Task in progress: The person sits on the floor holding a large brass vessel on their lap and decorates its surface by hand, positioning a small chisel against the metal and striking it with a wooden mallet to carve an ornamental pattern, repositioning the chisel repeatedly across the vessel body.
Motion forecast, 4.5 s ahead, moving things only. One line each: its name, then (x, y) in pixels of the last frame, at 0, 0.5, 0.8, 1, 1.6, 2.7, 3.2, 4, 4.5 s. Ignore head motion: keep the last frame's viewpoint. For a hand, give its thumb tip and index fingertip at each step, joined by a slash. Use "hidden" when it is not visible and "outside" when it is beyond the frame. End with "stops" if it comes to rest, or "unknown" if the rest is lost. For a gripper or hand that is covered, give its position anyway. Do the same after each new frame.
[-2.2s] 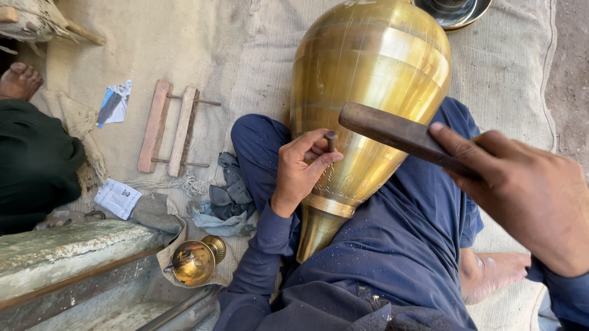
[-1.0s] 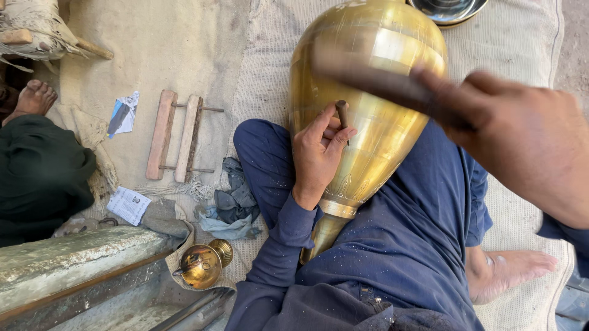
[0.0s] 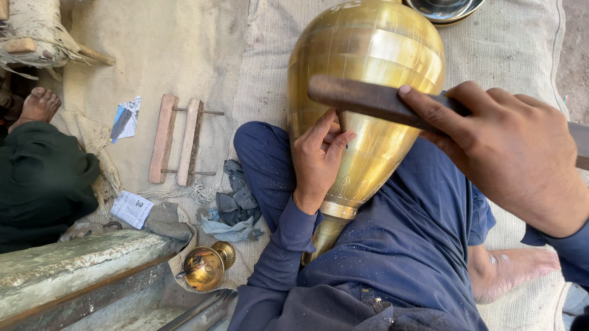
small metal chisel: (343, 123) (346, 125) (347, 126) (348, 128) (349, 136) (351, 142) (352, 145) (355, 152) (357, 154)
flat wooden mallet: (446, 115) (442, 117) (429, 112) (427, 112) (447, 136) (452, 150) (451, 153) (436, 151) (442, 150)
left hand: (354, 133)/(338, 104) (356, 138)/(342, 111) (357, 140)/(344, 112) (357, 141)/(346, 114) (359, 145)/(348, 121) (358, 150)/(349, 131) (359, 155)/(351, 130) (360, 164)/(354, 142) (360, 165)/(355, 143)
right hand: (422, 135)/(405, 89) (417, 142)/(407, 90) (417, 140)/(406, 85) (419, 137)/(413, 83) (422, 150)/(407, 109) (431, 170)/(415, 126) (432, 168)/(415, 125) (430, 179)/(433, 127) (445, 187)/(456, 125)

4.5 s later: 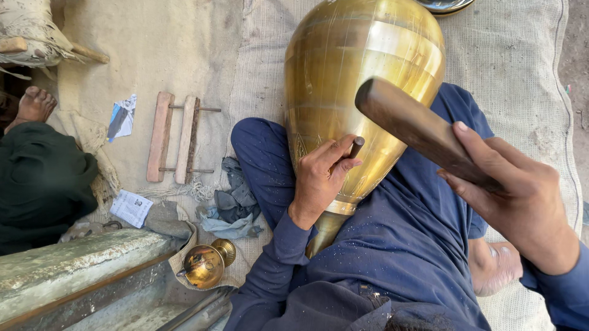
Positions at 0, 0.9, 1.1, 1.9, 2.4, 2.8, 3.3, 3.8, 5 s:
small metal chisel: (355, 149) (334, 127) (333, 122) (341, 124) (342, 126) (343, 131) (342, 129) (343, 132) (346, 136)
flat wooden mallet: (442, 144) (453, 133) (448, 79) (457, 98) (456, 99) (457, 107) (457, 105) (451, 105) (439, 101)
left hand: (359, 161)/(354, 138) (345, 136)/(332, 110) (344, 135)/(332, 109) (351, 135)/(339, 113) (351, 137)/(340, 110) (351, 139)/(340, 118) (352, 141)/(341, 116) (351, 145)/(340, 118) (354, 149)/(343, 122)
right hand: (444, 181)/(456, 119) (440, 141)/(441, 102) (434, 115)/(445, 78) (445, 104)/(456, 85) (446, 116)/(452, 95) (445, 109)/(454, 95) (447, 115)/(452, 94) (441, 123)/(448, 99) (433, 129)/(441, 107)

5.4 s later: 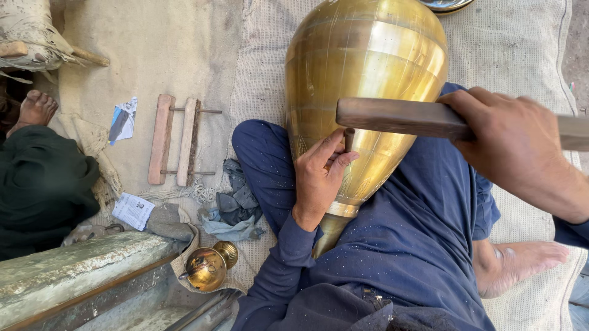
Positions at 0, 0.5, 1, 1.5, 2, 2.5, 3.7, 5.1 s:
small metal chisel: (349, 142) (346, 153) (349, 149) (353, 155) (359, 158) (345, 128) (363, 130) (359, 135)
flat wooden mallet: (460, 122) (446, 118) (442, 119) (456, 122) (479, 157) (455, 158) (456, 151) (447, 151)
left hand: (356, 154)/(347, 127) (354, 160)/(347, 137) (356, 160)/(347, 136) (358, 164)/(352, 144) (360, 168)/(362, 143) (351, 143)/(348, 114) (361, 146)/(369, 114) (358, 151)/(365, 120)
right hand: (454, 136)/(451, 109) (448, 137)/(457, 102) (443, 143)/(451, 113) (437, 152)/(460, 134) (455, 178)/(461, 150) (432, 195)/(448, 177) (455, 192)/(473, 139) (448, 189)/(468, 139)

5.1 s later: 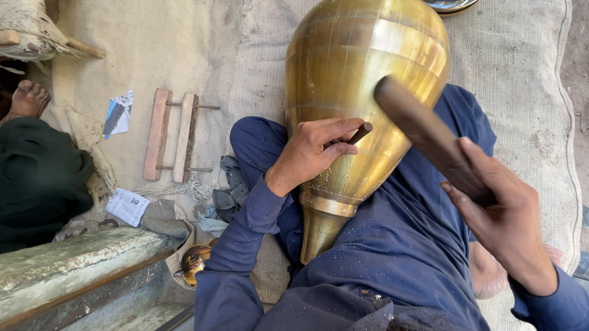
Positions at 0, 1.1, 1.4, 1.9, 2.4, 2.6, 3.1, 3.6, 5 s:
small metal chisel: (359, 134) (351, 144) (351, 144) (351, 147) (349, 149) (343, 151) (336, 152) (323, 150) (315, 161)
flat wooden mallet: (446, 152) (429, 158) (423, 153) (426, 150) (421, 149) (413, 155) (417, 157) (435, 163) (437, 153)
left hand: (357, 150)/(365, 119) (354, 155)/(358, 129) (351, 159)/(358, 128) (349, 162)/(353, 132) (346, 163)/(350, 136) (344, 164)/(346, 137) (341, 164)/(337, 139) (331, 159)/(322, 137) (332, 162)/(310, 147)
right hand: (446, 190)/(467, 140) (430, 186)/(427, 144) (428, 186)/(440, 137) (424, 183)/(441, 131) (421, 182)/(437, 130) (421, 185)/(426, 138) (430, 192)/(435, 139) (432, 199)/(427, 145) (433, 172)/(423, 122)

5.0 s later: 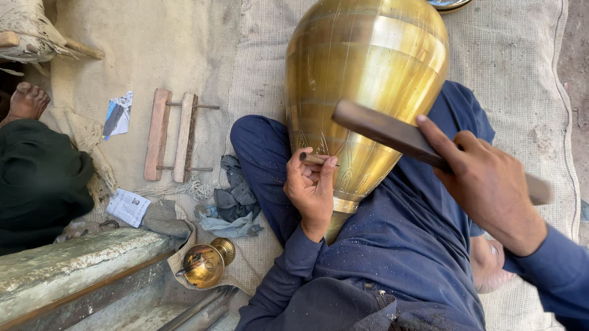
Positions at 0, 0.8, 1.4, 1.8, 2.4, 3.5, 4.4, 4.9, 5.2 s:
small metal chisel: (316, 159) (320, 160) (366, 164) (367, 167) (344, 150) (329, 152) (321, 166) (316, 170) (312, 174)
flat wooden mallet: (437, 149) (441, 154) (482, 193) (462, 206) (452, 163) (458, 133) (432, 145) (421, 173) (430, 163)
left hand: (332, 159)/(310, 145) (341, 158)/(332, 150) (354, 168)/(380, 152) (357, 173)/(383, 160) (348, 163)/(349, 136) (342, 158)/(327, 138) (339, 159)/(329, 160) (334, 174)/(321, 173) (329, 170)/(312, 164)
right hand: (433, 168)/(422, 119) (462, 176)/(424, 138) (454, 210)/(481, 180) (449, 221)/(486, 191) (462, 193)/(470, 135) (458, 157)/(435, 111) (454, 168)/(405, 136) (425, 190)/(364, 173) (421, 176)/(363, 157)

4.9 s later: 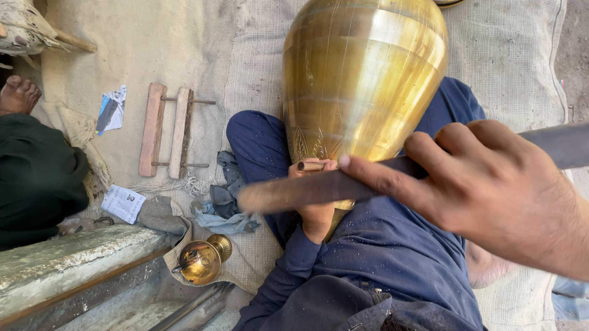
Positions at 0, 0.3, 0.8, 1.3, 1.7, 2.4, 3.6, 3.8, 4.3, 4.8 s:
small metal chisel: (313, 166) (309, 170) (303, 177) (309, 173) (310, 172) hidden (366, 156) (370, 162) (369, 168) (300, 128)
flat wooden mallet: (419, 170) (427, 160) (409, 152) (409, 167) (427, 171) (442, 156) (452, 181) (471, 194) (439, 196) (439, 174)
left hand: (331, 171)/(318, 169) (326, 166)/(309, 161) (330, 166)/(312, 170) (329, 164)/(316, 167) (332, 164)/(316, 165) (340, 158)/(333, 152) (359, 169)/(378, 150) (363, 172)/(381, 155) (357, 176)/(378, 165) (315, 134)/(304, 117)
right hand: (422, 187)/(362, 170) (418, 173)/(361, 154) (368, 178)/(306, 161) (378, 183)/(316, 167) (377, 178)/(329, 163) (457, 172)/(420, 134) (447, 213)/(466, 167) (442, 215)/(469, 185) (436, 219)/(453, 192) (435, 203)/(458, 162)

